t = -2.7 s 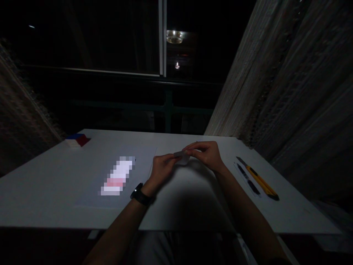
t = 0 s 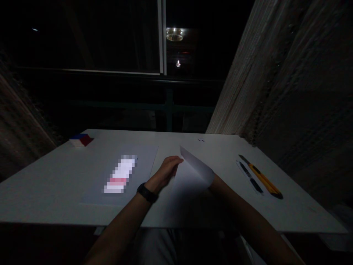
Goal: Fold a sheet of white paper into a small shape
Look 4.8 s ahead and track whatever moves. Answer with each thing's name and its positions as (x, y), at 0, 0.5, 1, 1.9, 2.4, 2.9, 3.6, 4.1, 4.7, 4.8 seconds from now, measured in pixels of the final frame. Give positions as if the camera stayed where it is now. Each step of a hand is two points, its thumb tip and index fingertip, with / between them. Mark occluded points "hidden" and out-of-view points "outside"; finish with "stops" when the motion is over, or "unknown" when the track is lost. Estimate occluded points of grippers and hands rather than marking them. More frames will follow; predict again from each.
white paper sheet: (190, 177) (187, 178) (183, 180) (180, 177) (180, 178) (180, 176) (183, 162) (185, 161) (185, 170) (184, 171)

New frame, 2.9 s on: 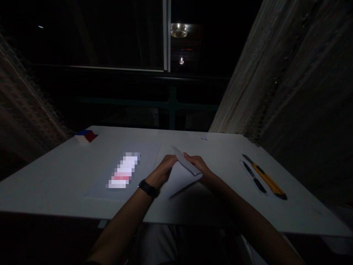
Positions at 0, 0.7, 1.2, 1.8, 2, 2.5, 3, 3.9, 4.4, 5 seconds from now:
white paper sheet: (183, 174) (186, 160) (187, 158) (187, 168) (187, 168) (184, 166) (183, 165) (180, 164) stops
left hand: (186, 156)/(185, 161) (185, 156)/(181, 157) (185, 156)/(186, 155) (189, 160)/(184, 163) (188, 159)/(183, 162) (186, 157)/(181, 160) (184, 156)/(178, 159) stops
right hand: (183, 154)/(186, 165) (189, 151)/(189, 154) (196, 150)/(194, 150) (197, 144)/(196, 152) (195, 145)/(195, 155) (188, 152)/(190, 159) (186, 155)/(191, 161) unknown

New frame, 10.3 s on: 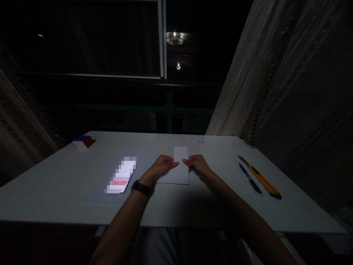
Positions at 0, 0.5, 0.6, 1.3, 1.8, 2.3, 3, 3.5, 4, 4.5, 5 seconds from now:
white paper sheet: (179, 169) (180, 171) (180, 171) (182, 175) (182, 176) (181, 176) (179, 171) (177, 168) (174, 168) (172, 171) (171, 169)
right hand: (182, 160)/(189, 165) (183, 158)/(190, 164) (183, 158)/(191, 165) (185, 156)/(192, 163) (187, 154)/(193, 162) (189, 152)/(192, 162) (184, 155)/(188, 164) (181, 158)/(186, 168) (181, 160)/(187, 168) stops

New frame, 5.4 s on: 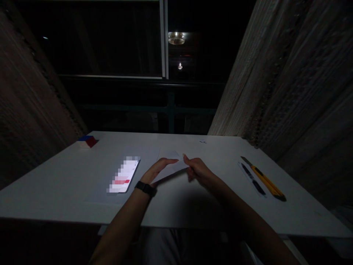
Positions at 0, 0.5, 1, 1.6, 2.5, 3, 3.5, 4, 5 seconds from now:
white paper sheet: (172, 166) (171, 166) (175, 166) (178, 171) (177, 173) (180, 176) (182, 169) (184, 170) (177, 174)
left hand: (179, 161)/(180, 164) (176, 157)/(177, 157) (179, 159)/(179, 160) (184, 170)/(182, 168) (184, 170)/(184, 164) (186, 172)/(187, 162) (187, 166)/(186, 166) (189, 165)/(186, 168) (177, 155)/(174, 157)
right hand: (183, 156)/(187, 170) (181, 160)/(188, 170) (186, 157)/(188, 165) (186, 168)/(187, 166) (185, 165)/(186, 162) (187, 164)/(187, 162) (190, 157)/(192, 156) (192, 156)/(192, 155) (181, 163)/(185, 169)

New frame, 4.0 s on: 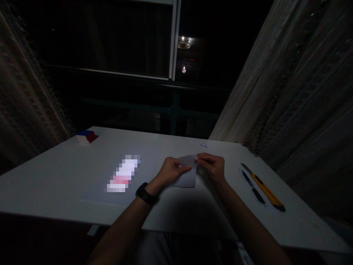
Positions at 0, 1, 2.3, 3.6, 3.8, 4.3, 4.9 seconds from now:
white paper sheet: (186, 173) (179, 177) (188, 182) (188, 171) (188, 177) (184, 180) (184, 180)
left hand: (191, 169)/(188, 171) (179, 157)/(176, 159) (184, 173)/(181, 174) (182, 164)/(179, 166) (185, 166)/(183, 168) (186, 167)/(184, 167) (187, 167)/(184, 171)
right hand: (196, 159)/(196, 159) (183, 166)/(187, 172) (195, 172)/(194, 172) (193, 166)/(197, 169) (192, 171)/(197, 172) (188, 173)/(191, 174) (186, 162)/(187, 166)

